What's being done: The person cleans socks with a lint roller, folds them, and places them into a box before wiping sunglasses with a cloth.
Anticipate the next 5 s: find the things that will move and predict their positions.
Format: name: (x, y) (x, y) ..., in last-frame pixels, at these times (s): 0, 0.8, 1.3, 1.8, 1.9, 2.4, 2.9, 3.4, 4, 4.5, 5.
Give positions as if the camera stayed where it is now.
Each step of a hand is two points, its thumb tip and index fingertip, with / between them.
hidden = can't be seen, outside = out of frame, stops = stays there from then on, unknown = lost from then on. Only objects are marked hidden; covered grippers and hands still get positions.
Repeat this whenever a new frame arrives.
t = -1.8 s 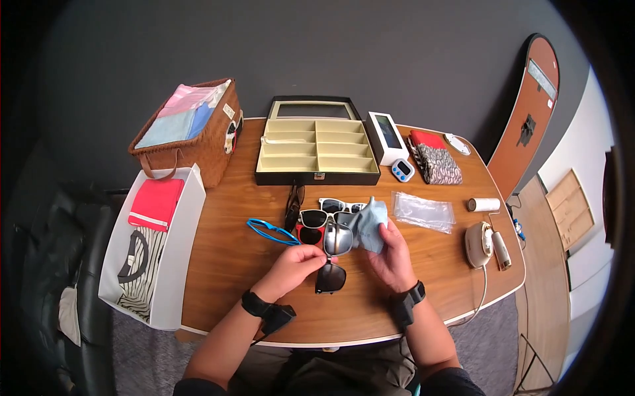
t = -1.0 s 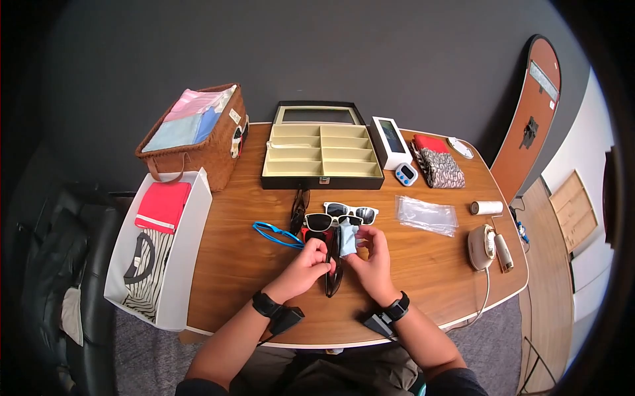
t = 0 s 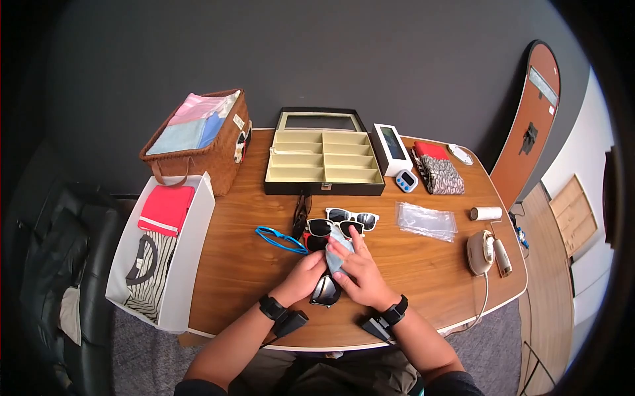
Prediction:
black thin-framed sunglasses: (327, 280) (319, 275) (315, 273) (319, 273) (318, 272) (325, 269) (318, 272) stops
light blue cleaning cloth: (337, 252) (324, 249) (318, 251) (325, 247) (324, 248) (330, 241) (327, 246) stops
left hand: (328, 257)/(339, 255) (319, 249)/(332, 245) (315, 247)/(327, 242) (319, 249)/(332, 245) (318, 248)/(331, 244) (321, 248)/(331, 248) (316, 250)/(327, 246) stops
right hand: (336, 272)/(331, 246) (324, 284)/(317, 250) (326, 281)/(314, 246) (331, 281)/(318, 251) (329, 280)/(319, 245) (332, 272)/(331, 232) (327, 283)/(319, 245) (324, 292)/(315, 251) (329, 285)/(319, 253) stops

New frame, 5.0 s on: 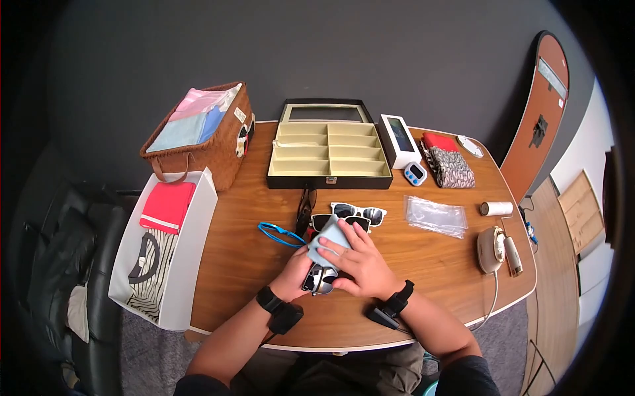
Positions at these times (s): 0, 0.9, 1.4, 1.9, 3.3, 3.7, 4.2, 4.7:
black thin-framed sunglasses: (321, 271) (320, 272) (324, 272) (324, 267) (304, 273) (309, 277) (319, 261) (315, 269)
light blue cleaning cloth: (328, 244) (335, 244) (332, 241) (334, 232) (315, 252) (312, 248) (329, 235) (325, 245)
left hand: (321, 245)/(334, 239) (318, 242)/(332, 239) (323, 246)/(335, 244) (318, 245)/(331, 240) (304, 236)/(323, 231) (308, 245)/(324, 237) (313, 240)/(326, 232) (311, 237)/(328, 231)
right hand: (330, 284)/(319, 252) (342, 275)/(333, 245) (332, 280)/(324, 245) (339, 264)/(335, 232) (327, 296)/(317, 266) (318, 299)/(308, 268) (332, 276)/(322, 242) (332, 295)/(316, 259)

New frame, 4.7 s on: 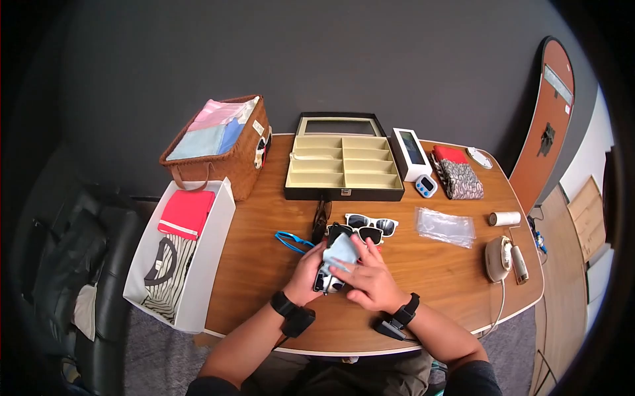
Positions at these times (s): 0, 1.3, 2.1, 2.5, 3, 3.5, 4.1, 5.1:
black thin-framed sunglasses: (330, 275) (350, 268) (342, 262) (345, 252) (359, 248) (352, 277) (351, 287) (343, 277)
light blue cleaning cloth: (340, 252) (374, 266) (361, 249) (365, 245) (383, 231) (371, 254) (366, 263) (372, 262)
left hand: (327, 245)/(343, 240) (342, 258)/(347, 255) (348, 264)/(343, 259) (346, 256)/(341, 255) (333, 265)/(347, 261) (352, 273)/(366, 277) (358, 284)/(363, 286) (353, 275)/(362, 276)
right hand: (346, 299)/(331, 266) (378, 244)/(363, 246) (362, 263)/(364, 253) (372, 254)/(373, 247) (399, 236)/(398, 230) (388, 253)/(386, 245) (374, 262)/(365, 247) (377, 270)/(380, 256)

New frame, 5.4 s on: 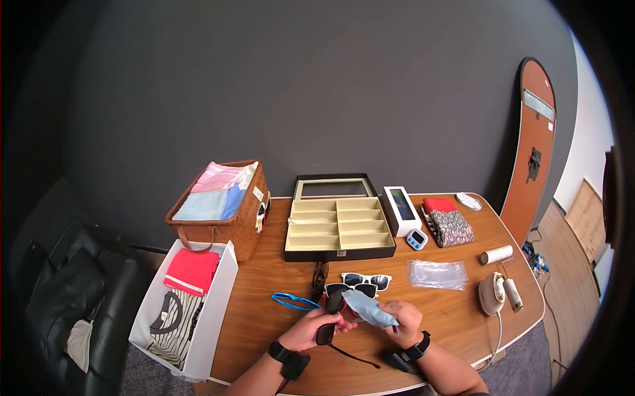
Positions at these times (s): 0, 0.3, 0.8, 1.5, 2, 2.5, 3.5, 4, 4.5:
black thin-framed sunglasses: (330, 319) (327, 313) (315, 300) (321, 311) (319, 311) (322, 314) (351, 299) (347, 323) (346, 319)
light blue cleaning cloth: (369, 309) (368, 314) (350, 320) (352, 329) (357, 322) (399, 295) (385, 295) (371, 300) (358, 304)
left hand: (337, 316)/(346, 319) (332, 307)/(337, 315) (315, 294)/(326, 297) (326, 304)/(334, 311) (326, 297)/(334, 310) (331, 301)/(338, 304) (335, 312)/(339, 294) (343, 316)/(351, 328) (340, 312)/(349, 320)
right hand: (380, 320)/(379, 308) (383, 321)/(378, 313) (357, 319)/(351, 312) (343, 334)/(345, 327) (353, 326)/(357, 319) (392, 294)/(392, 291) (376, 294)/(371, 282) (368, 301)/(366, 289) (358, 316)/(353, 307)

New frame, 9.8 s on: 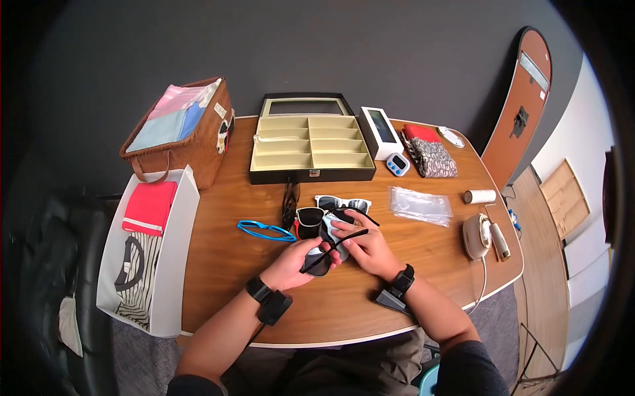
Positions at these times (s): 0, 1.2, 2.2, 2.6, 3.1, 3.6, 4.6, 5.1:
black thin-framed sunglasses: (324, 247) (325, 248) (324, 246) (326, 246) (323, 249) (324, 241) (320, 238) (311, 229)
light blue cleaning cloth: (335, 231) (333, 238) (333, 240) (334, 237) (333, 240) (335, 242) (339, 252) (344, 239)
left hand: (318, 237)/(326, 247) (317, 238)/(328, 247) (316, 233)/(335, 245) (316, 232)/(332, 249) (313, 232)/(331, 246) (314, 233)/(331, 241) (309, 231)/(331, 232) (298, 225)/(318, 225)
right hand: (347, 242)/(336, 233) (343, 253)/(332, 231) (344, 253)/(335, 235) (345, 248)/(334, 235) (343, 254)/(328, 234) (347, 253)/(339, 242) (341, 268)/(319, 245) (358, 233)/(360, 223)

